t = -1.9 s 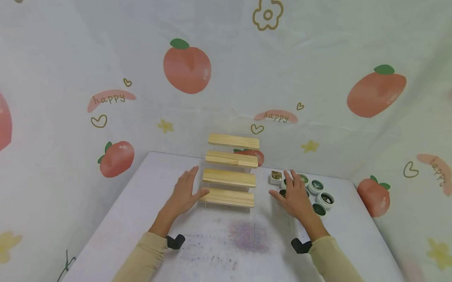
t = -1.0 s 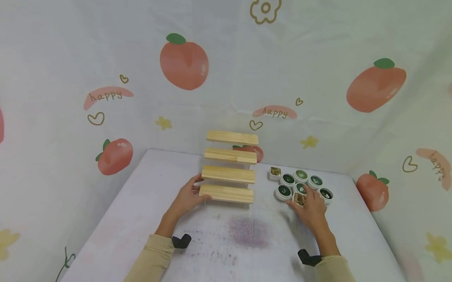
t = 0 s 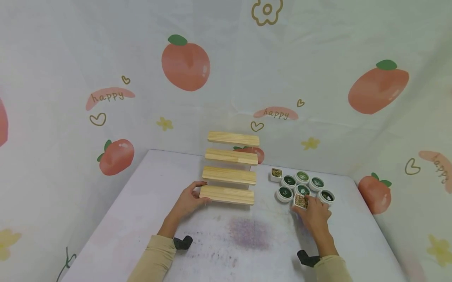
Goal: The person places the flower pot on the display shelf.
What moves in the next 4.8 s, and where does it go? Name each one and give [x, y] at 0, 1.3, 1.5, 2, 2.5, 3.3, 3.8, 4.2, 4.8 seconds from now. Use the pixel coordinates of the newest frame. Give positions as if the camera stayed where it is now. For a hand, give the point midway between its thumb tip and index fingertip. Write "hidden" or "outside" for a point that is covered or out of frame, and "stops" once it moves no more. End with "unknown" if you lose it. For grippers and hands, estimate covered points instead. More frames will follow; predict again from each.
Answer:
square white pot with tan pebbles: [301, 203] [290, 186] [284, 180] [267, 164] [251, 151] [228, 131] [220, 129] stops
right hand: [299, 204] [287, 185] [281, 180] [263, 163] [248, 149] [225, 129] [217, 126] stops

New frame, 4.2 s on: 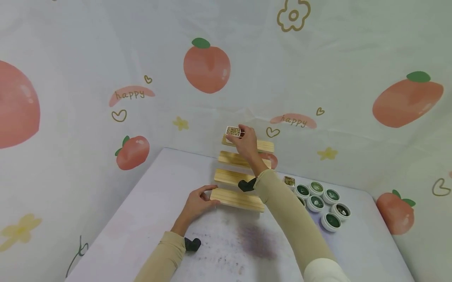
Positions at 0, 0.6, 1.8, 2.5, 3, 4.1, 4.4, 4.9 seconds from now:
round white pot with green inside: [296, 204] [296, 204] [296, 204] [296, 204] [296, 204] [297, 203] [297, 201] [294, 183]
right hand: [231, 130] [230, 129] [257, 150] [290, 173] [298, 192] [296, 203] [295, 201] [293, 183]

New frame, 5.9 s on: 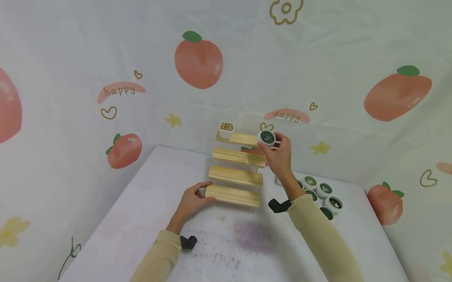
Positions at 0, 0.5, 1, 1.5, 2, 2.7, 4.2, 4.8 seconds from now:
round white pot with green inside: [267, 139] [249, 130] [245, 130] stops
right hand: [265, 138] [249, 131] [245, 129] [244, 129] [249, 133] [276, 152] [320, 207] [322, 212]

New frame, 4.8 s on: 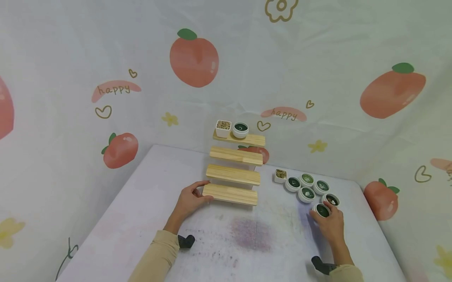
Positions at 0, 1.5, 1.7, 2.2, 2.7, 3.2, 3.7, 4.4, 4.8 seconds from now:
round white pot with green inside: [321, 211] [286, 156] [278, 150] [264, 134] [259, 131] stops
right hand: [319, 210] [284, 155] [275, 149] [263, 134] [258, 130] [256, 130] [263, 134] [294, 160] [311, 179]

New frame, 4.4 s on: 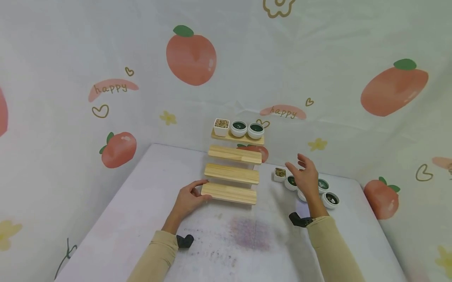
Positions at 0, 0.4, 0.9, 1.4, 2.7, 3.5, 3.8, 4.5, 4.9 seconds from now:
round white pot with green inside: [302, 195] [302, 195] [302, 195] [307, 194] [307, 181] [273, 164] [255, 157] [228, 147] [225, 146]
right hand: [293, 159] [310, 178] [306, 190] [305, 192] [306, 181] [272, 164] [255, 158] [226, 148] [223, 147]

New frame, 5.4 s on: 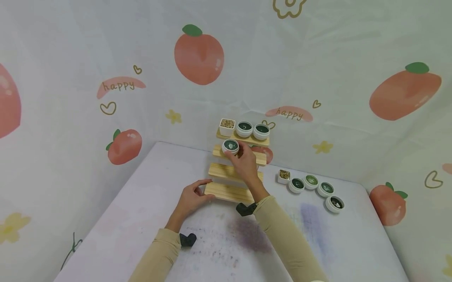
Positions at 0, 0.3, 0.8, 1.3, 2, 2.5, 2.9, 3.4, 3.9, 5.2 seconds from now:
square white pot with brown pebbles: [284, 176] [284, 176] [284, 176] [284, 176] [284, 176] [285, 175] [285, 175] [286, 170] [286, 159] [252, 150]
right hand: [228, 147] [228, 147] [237, 151] [259, 157] [282, 170] [281, 173] [281, 175] [283, 169] [281, 158] [250, 149]

